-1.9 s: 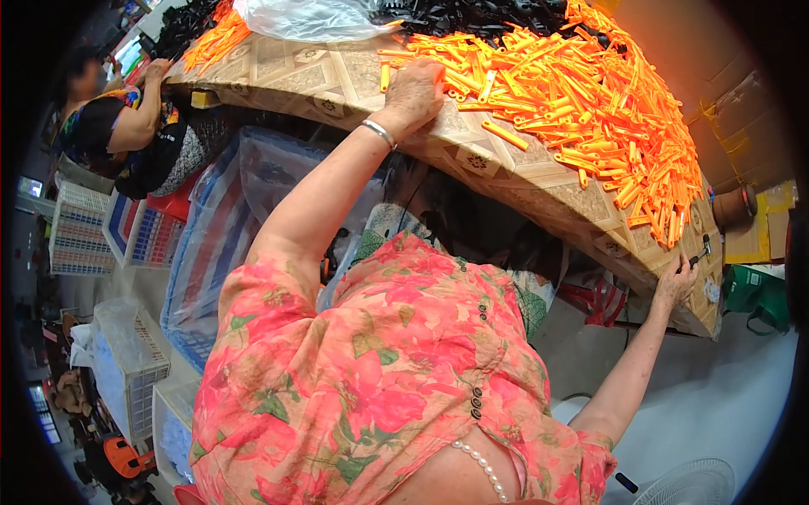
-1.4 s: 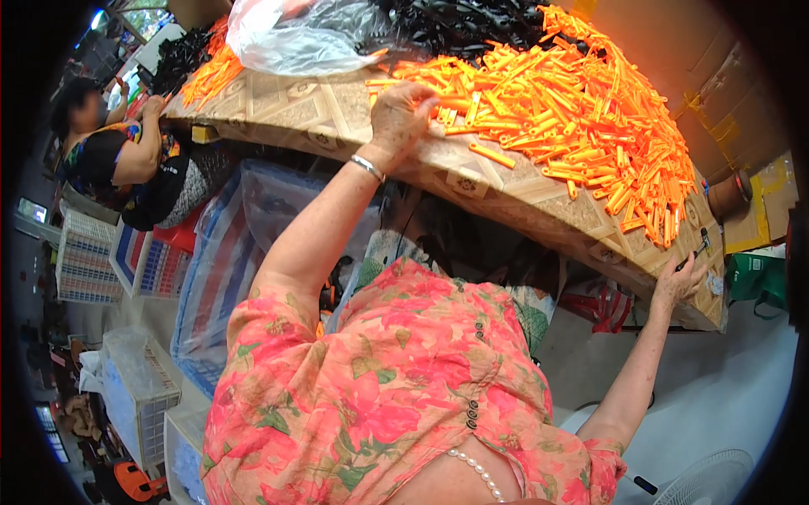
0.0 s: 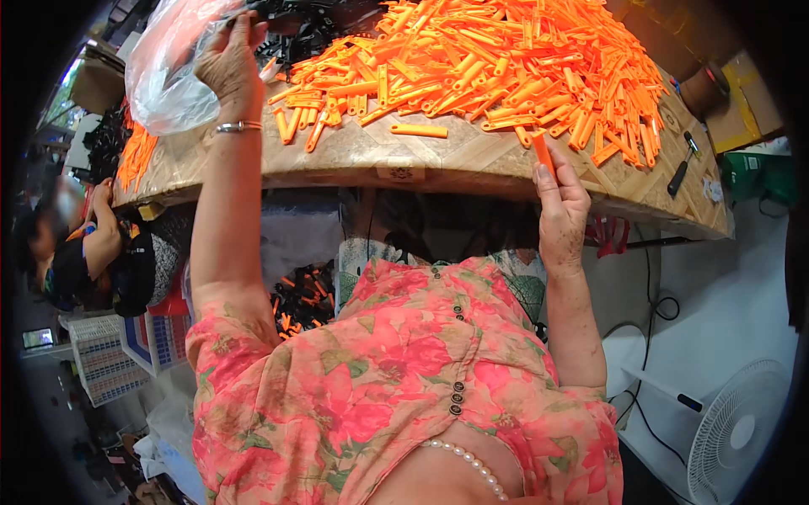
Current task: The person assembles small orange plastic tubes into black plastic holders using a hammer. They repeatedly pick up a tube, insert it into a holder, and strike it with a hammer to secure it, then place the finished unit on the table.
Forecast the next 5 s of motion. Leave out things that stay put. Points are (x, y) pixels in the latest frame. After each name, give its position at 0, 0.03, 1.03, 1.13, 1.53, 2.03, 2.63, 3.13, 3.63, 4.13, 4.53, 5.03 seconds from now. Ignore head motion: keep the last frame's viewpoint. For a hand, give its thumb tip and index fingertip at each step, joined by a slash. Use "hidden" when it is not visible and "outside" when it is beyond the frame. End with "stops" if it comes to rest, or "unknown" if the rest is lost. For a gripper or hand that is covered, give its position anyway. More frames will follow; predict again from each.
black plastic pasta spoon head: hidden hidden (508, 194) (509, 196) (492, 212) (481, 204) (477, 231) (477, 233) (484, 241) (482, 241) (479, 243) (483, 253)
orange plastic handle half: (544, 155) (546, 159) (498, 208) (500, 213) (467, 241) (482, 257) (509, 235) (508, 234) (509, 244) (506, 245) (503, 246) (517, 258)
left hand: (243, 18)/(249, 16) (249, 17)/(257, 14) (500, 185)/(520, 170) (500, 191)/(524, 175) (496, 218)/(514, 210) (482, 209)/(489, 205) (482, 239)/(491, 231) (484, 245)/(494, 241) (490, 251)/(497, 251) (490, 254)/(490, 253) (489, 258)/(486, 246) (488, 264)/(478, 256)
right hand: (541, 165)/(539, 142) (544, 167)/(541, 145) (498, 218)/(488, 219) (502, 219)/(490, 221) (469, 249)/(455, 237) (472, 260)/(469, 246) (520, 236)/(514, 226) (516, 241)/(510, 224) (515, 248)/(508, 229) (511, 247)/(504, 235) (504, 246)/(502, 240) (503, 260)/(509, 257)

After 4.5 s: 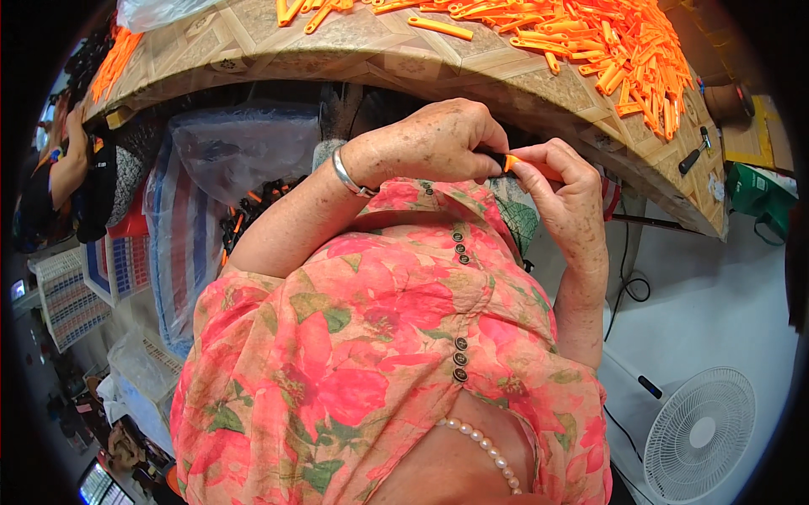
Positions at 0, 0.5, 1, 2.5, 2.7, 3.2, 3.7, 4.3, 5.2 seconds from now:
small black-handled hammer: (695, 151) (695, 151) (695, 151) (695, 151) (695, 151) (695, 151) (705, 169) (538, 107) (520, 105)
black plastic pasta spoon head: (490, 155) (495, 166) (496, 161) (493, 170) (485, 181) (466, 144) (466, 130) (466, 121) (464, 123)
orange plastic handle half: (517, 164) (531, 179) (525, 176) (534, 189) (524, 197) (513, 97) (491, 62) (491, 55) (488, 52)
left hand: (500, 173)/(497, 161) (499, 178)/(488, 169) (494, 169)/(491, 155) (501, 192)/(499, 170) (489, 205)/(485, 185) (488, 127)/(499, 121) (485, 95)/(492, 95) (484, 85)/(490, 93) (484, 83)/(488, 90)
right hand: (519, 164)/(517, 157) (516, 178)/(521, 178) (521, 178)/(522, 172) (517, 184)/(524, 191) (511, 197)/(522, 202) (689, 141)/(697, 136) (699, 170)/(702, 167) (552, 165)/(550, 116) (537, 158)/(535, 110)

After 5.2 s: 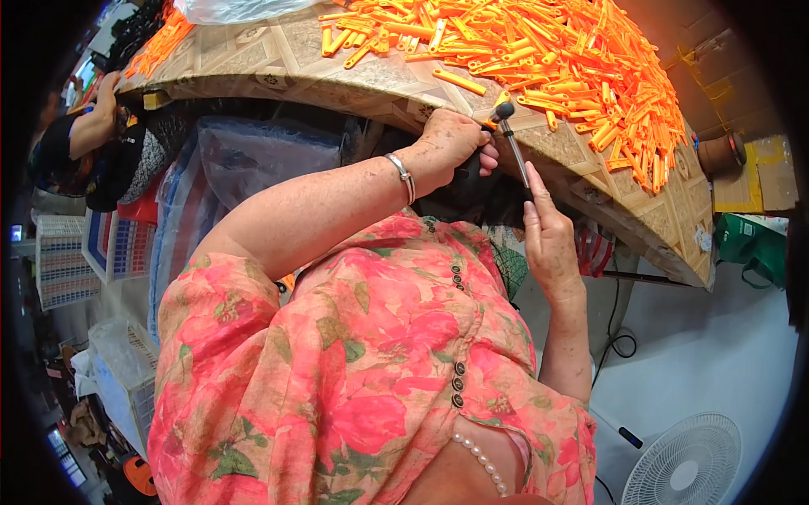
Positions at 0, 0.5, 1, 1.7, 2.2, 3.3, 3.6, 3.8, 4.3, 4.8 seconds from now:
small black-handled hammer: (517, 157) (540, 151) (525, 154) (531, 153) (516, 159) (520, 145) (511, 147) (498, 152) (517, 142) (499, 155)
black plastic pasta spoon head: (469, 170) (468, 169) (468, 168) (469, 169) (466, 169) (435, 143) (433, 148) stops
left hand: (490, 136)/(493, 142) (489, 135)/(493, 142) (488, 134)/(492, 141) (487, 131)/(492, 140) (485, 132)/(490, 139) (473, 124)/(466, 135) stops
right hand: (529, 206)/(531, 163) (542, 205)/(549, 161) (529, 212)/(533, 168) (531, 213)/(539, 167) (526, 209)/(531, 166) (528, 206)/(532, 163) (524, 206)/(526, 164) (518, 209)/(517, 166) (527, 203)/(533, 156) (515, 208)/(519, 166)

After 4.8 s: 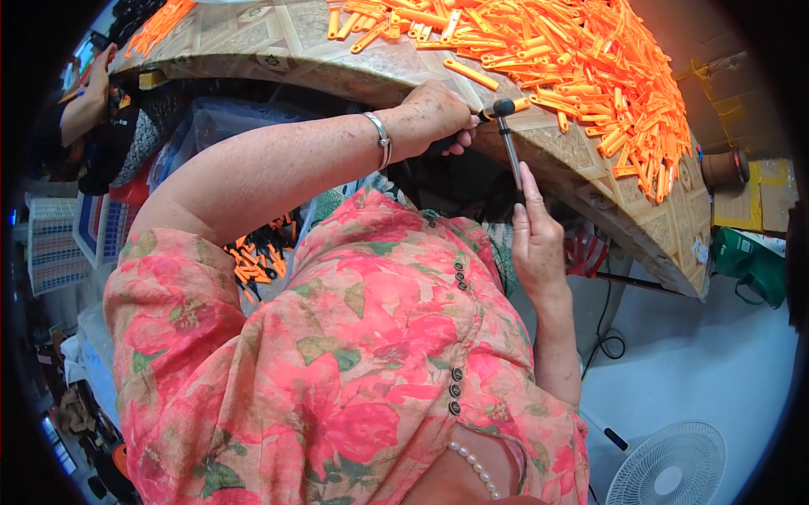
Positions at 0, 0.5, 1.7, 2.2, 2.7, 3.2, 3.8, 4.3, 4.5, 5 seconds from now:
small black-handled hammer: (513, 155) (535, 150) (657, 192) (674, 216) (670, 223) stops
black plastic pasta spoon head: (442, 144) (444, 145) (454, 150) (527, 174) (530, 191) (491, 120) (425, 102) (406, 97) (417, 100) (408, 97)
orange plastic handle half: (509, 107) (506, 110) (526, 112) (608, 189) (592, 224) (546, 201) (492, 143) (478, 131) (489, 141) (482, 134)
orange plastic handle half: (471, 74) (471, 74) (471, 74) (471, 74) (471, 74) (471, 74) (471, 74) (514, 96) (516, 101) (496, 93)
left hand: (479, 120)/(474, 132) (481, 120)/(477, 132) (489, 126)/(491, 138) (553, 195)/(543, 172) (538, 205)/(560, 171) (501, 131)/(512, 132) (458, 112)/(470, 114) (443, 106)/(457, 108) (451, 110)/(466, 113) (443, 104)/(459, 109)
right hand: (521, 208)/(528, 165) (532, 207)/(542, 163) (628, 217)/(652, 199) (656, 221)/(682, 216) (605, 222)/(583, 195) (535, 195)/(535, 181) (516, 108)/(518, 93) (523, 123)/(534, 131) (537, 111)/(536, 94) (509, 101)/(506, 89)

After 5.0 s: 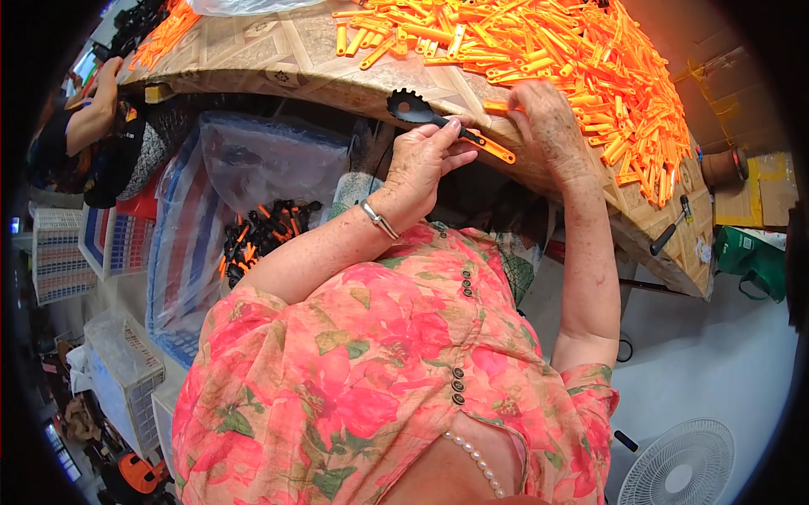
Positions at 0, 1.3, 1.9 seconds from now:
black plastic pasta spoon head: (418, 112) (442, 121) (450, 126)
orange plastic handle half: (490, 148) (501, 159) (508, 165)
orange plastic handle half: (503, 107) (504, 157) (510, 162)
left hand: (453, 119)/(468, 124) (492, 147)/(497, 141) (498, 156)/(507, 146)
right hand: (515, 114)/(512, 102) (506, 169)/(513, 146) (510, 172)/(516, 151)

